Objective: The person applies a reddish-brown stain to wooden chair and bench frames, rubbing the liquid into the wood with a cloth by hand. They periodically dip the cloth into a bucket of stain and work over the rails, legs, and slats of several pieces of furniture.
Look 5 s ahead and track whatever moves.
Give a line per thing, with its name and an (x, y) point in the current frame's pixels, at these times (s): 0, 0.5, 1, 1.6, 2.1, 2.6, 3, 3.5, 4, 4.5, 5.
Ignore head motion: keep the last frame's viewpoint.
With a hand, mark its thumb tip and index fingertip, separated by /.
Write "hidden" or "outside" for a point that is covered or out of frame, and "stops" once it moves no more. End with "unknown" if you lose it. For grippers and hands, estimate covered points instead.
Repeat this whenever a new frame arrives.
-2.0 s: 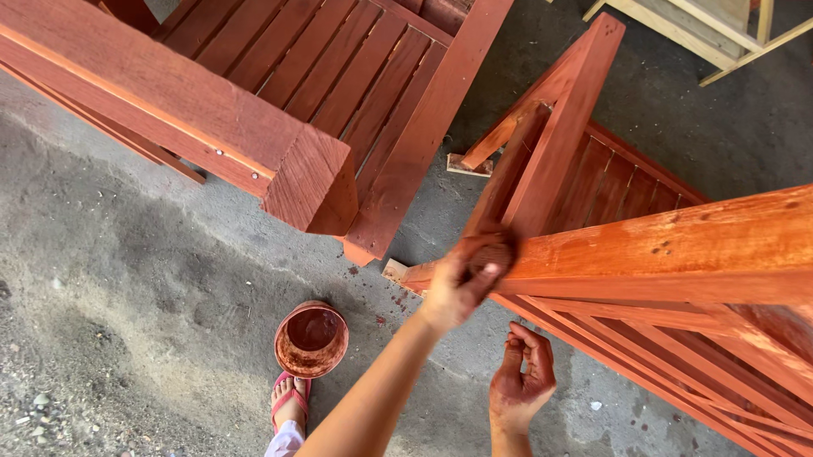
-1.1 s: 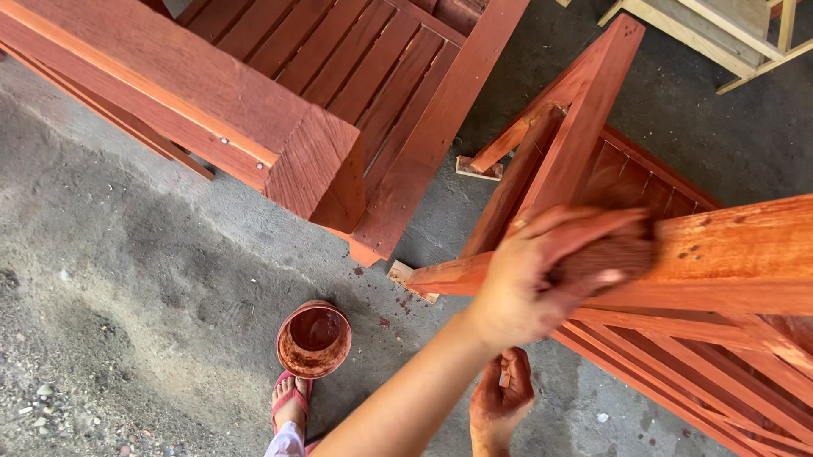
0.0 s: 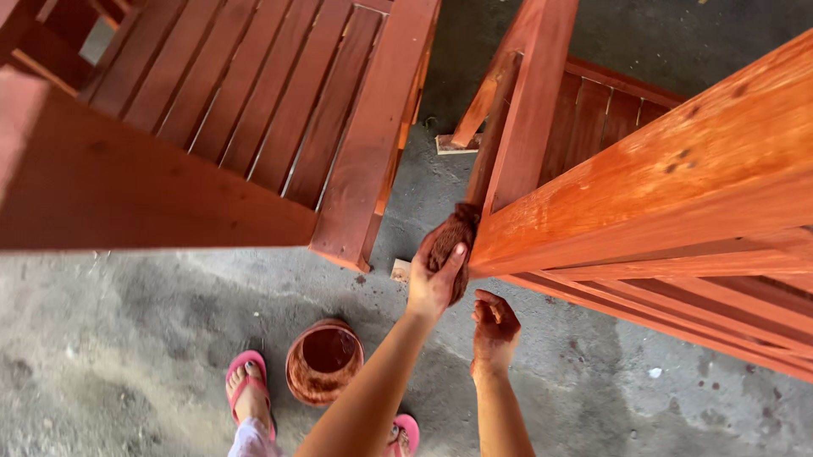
reddish-brown staining cloth: (451, 251) (436, 253) (442, 236) (448, 239) (423, 267) (438, 270) (501, 215) (453, 240) (448, 261) (443, 253) (449, 294)
left hand: (464, 244)/(456, 221) (446, 252)/(442, 232) (446, 228)/(444, 225) (454, 251)/(449, 241) (431, 252)/(423, 247) (417, 242)/(448, 237) (422, 235)/(433, 241) (414, 237)/(420, 229) (395, 251)/(420, 240) (400, 251)/(414, 239) (425, 236)/(428, 229)
right hand: (480, 304)/(478, 295) (461, 306)/(455, 307) (464, 272)/(466, 268) (472, 299)/(461, 297) (456, 297)/(461, 291) (414, 285)/(440, 241) (482, 241)/(482, 208) (439, 260)/(444, 233) (436, 281)/(440, 266) (441, 276)/(441, 252) (412, 278)/(424, 263)

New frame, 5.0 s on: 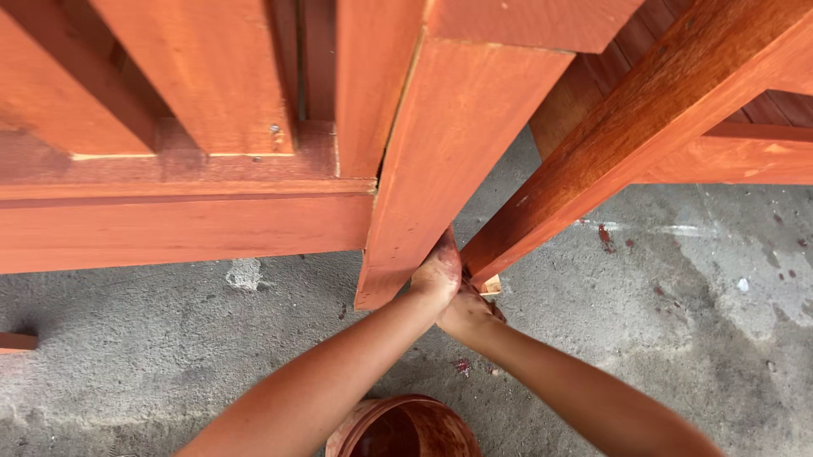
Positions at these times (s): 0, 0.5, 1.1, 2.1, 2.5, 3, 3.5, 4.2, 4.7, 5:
reddish-brown staining cloth: (483, 300) (477, 301) (511, 200) outside (525, 183) outside outside outside (502, 265) (519, 266)
left hand: (444, 218)/(436, 215) (458, 220)/(444, 204) (455, 219)/(450, 212) (502, 168)/(485, 142) (497, 97)/(484, 87) (523, 4)/outside (515, 24)/(502, 7) (532, 62)/(531, 37) (484, 121)/(478, 108) (480, 147)/(471, 131)
right hand: (429, 300)/(433, 276) (429, 269)/(433, 240) (519, 247)/(504, 214) outside (497, 223)/(491, 179) outside (754, 34)/outside outside (465, 266)/(461, 243) (444, 283)/(434, 273)

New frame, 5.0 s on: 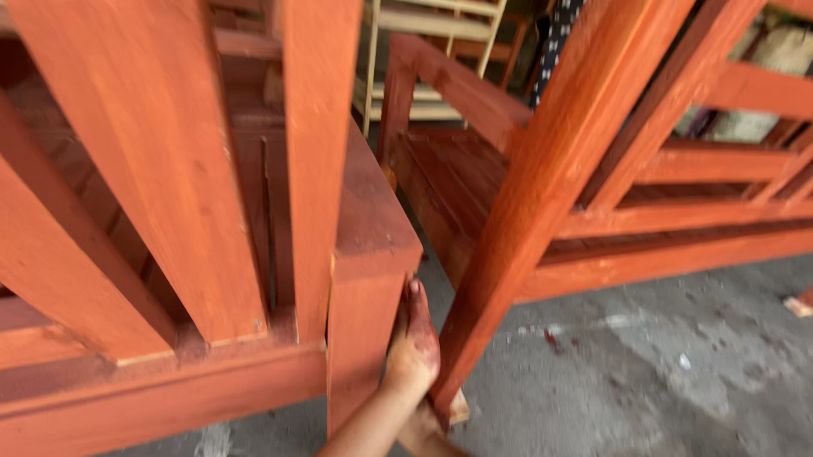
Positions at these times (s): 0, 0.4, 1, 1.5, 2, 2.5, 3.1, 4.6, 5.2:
reddish-brown staining cloth: (482, 383) (505, 381) (426, 365) (423, 363) (419, 347) (410, 406) (446, 391) outside (545, 186)
left hand: (415, 289)/(409, 275) (419, 349)/(403, 318) (360, 333)/(360, 320) (366, 333)/(362, 322) (373, 319)/(376, 309) (369, 400)/(370, 393) (374, 335)/(380, 330) (482, 73)/(473, 52) (422, 227)/(422, 203)
right hand: (416, 415)/(406, 406) (501, 380)/(486, 363) (419, 345)/(406, 348) (410, 331)/(400, 328) (415, 313)/(399, 319) (395, 383)/(386, 384) (443, 372)/(432, 363) outside (513, 212)/(540, 159)

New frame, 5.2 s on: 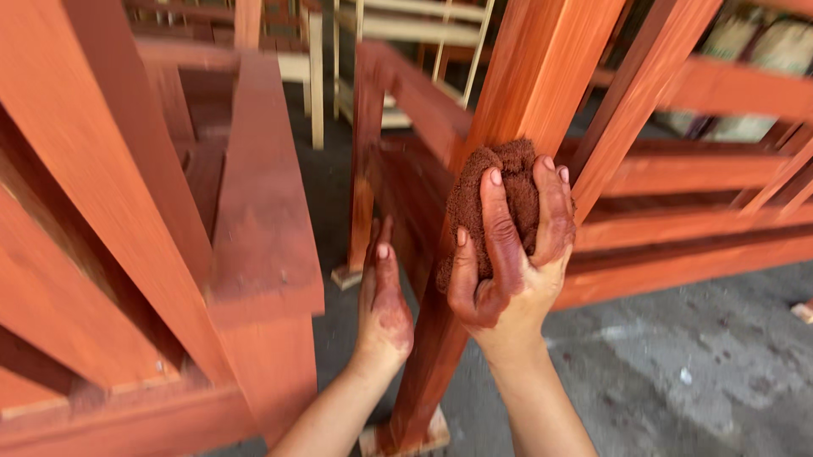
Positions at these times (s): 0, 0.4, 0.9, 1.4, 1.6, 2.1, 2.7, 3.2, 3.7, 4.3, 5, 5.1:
reddish-brown staining cloth: (498, 203) (441, 368) (418, 434) (425, 431) (492, 357) (469, 297) (606, 275) (619, 280) (454, 299) (509, 271) (649, 245) (642, 238)
left hand: (380, 246)/(388, 218) (369, 326)/(375, 307) (362, 355)/(364, 342) (365, 324)/(372, 310) (353, 309)/(360, 290) (382, 298)/(369, 262) (479, 396)/(472, 327) (445, 398)/(442, 329) (421, 377)/(408, 313) (429, 345)/(402, 279) (439, 319)/(408, 251) (437, 315)/(407, 248)
right hand: (468, 231)/(488, 174) (420, 386)/(418, 365) outside/(387, 455) outside/(402, 456) (494, 366)/(499, 359) (459, 314)/(452, 299) (603, 278)/(621, 262) (625, 277)/(656, 268) (444, 331)/(454, 293) (510, 279)/(525, 247) (683, 234)/(693, 230) (682, 232)/(688, 229)

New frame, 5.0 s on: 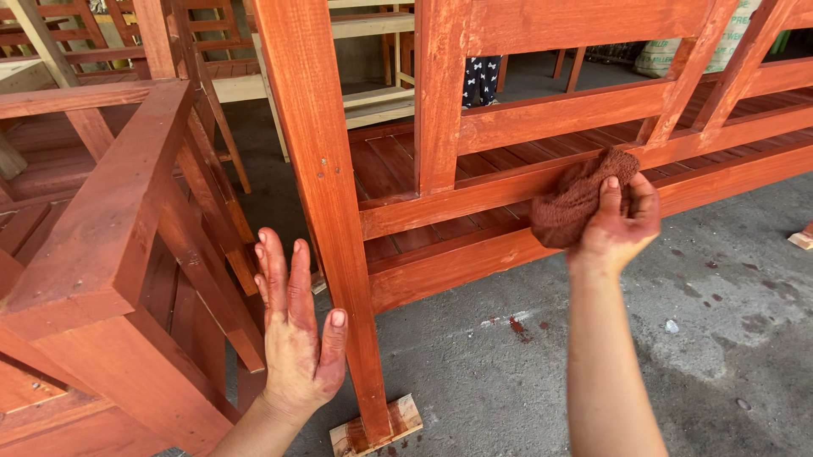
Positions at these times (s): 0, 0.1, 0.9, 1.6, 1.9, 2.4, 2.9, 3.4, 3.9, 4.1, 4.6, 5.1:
reddish-brown staining cloth: (578, 199) (568, 194) (574, 171) (405, 202) (432, 138) (466, 187) (447, 153) (469, 145) (414, 303) (419, 352) outside (563, 4)
left hand: (338, 305)/(297, 245) (335, 301)/(294, 242) (332, 287)/(289, 229) (323, 286)/(281, 229) (337, 282)/(307, 223) (402, 296)/(383, 220) (435, 275)/(420, 203) (402, 271)/(355, 179) (314, 290)/(282, 208) (318, 257)/(285, 179) (196, 53)/outside outside
right hand: (606, 182)/(616, 175) (602, 180)/(610, 176) (582, 169)/(603, 167) (410, 223)/(387, 191) (430, 167)/(402, 117) (462, 226)/(464, 211) (478, 171)/(474, 156) (446, 153)/(444, 103) (405, 311)/(411, 277) (389, 311)/(393, 299) outside (578, 20)/outside

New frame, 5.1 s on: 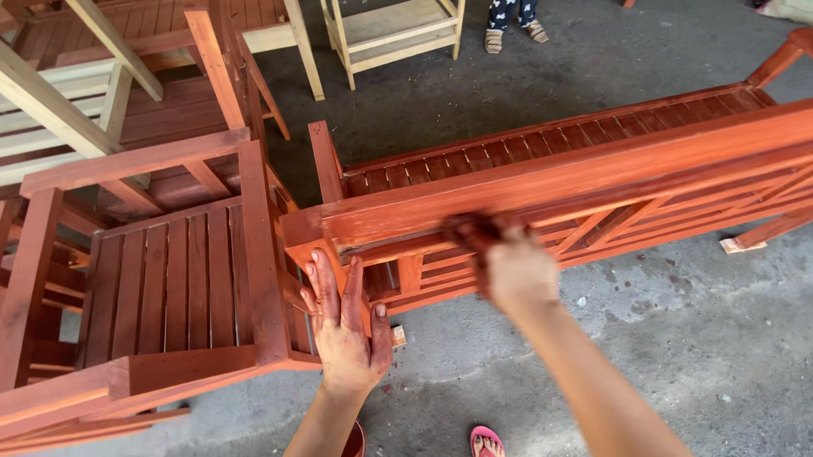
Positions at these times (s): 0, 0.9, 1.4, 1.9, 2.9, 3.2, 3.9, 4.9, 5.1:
reddish-brown staining cloth: (478, 241) (350, 264) (603, 235) (353, 263) (281, 227) (394, 189) (377, 296) (439, 264) (402, 272)
left hand: (376, 304)/(354, 260) (321, 284)/(280, 237) (406, 273)/(384, 225) (333, 292)/(302, 244) (307, 291)/(265, 252) (322, 275)/(291, 234) (275, 326)/(244, 282) (337, 303)/(310, 260) (373, 292)/(346, 244)
right hand: (480, 256)/(461, 229) (339, 294)/(345, 265) (583, 236)/(610, 228) (362, 297)/(370, 285) (298, 235)/(281, 203) (400, 204)/(407, 180) (384, 270)/(383, 270) (432, 268)/(440, 266) (413, 283)/(417, 273)

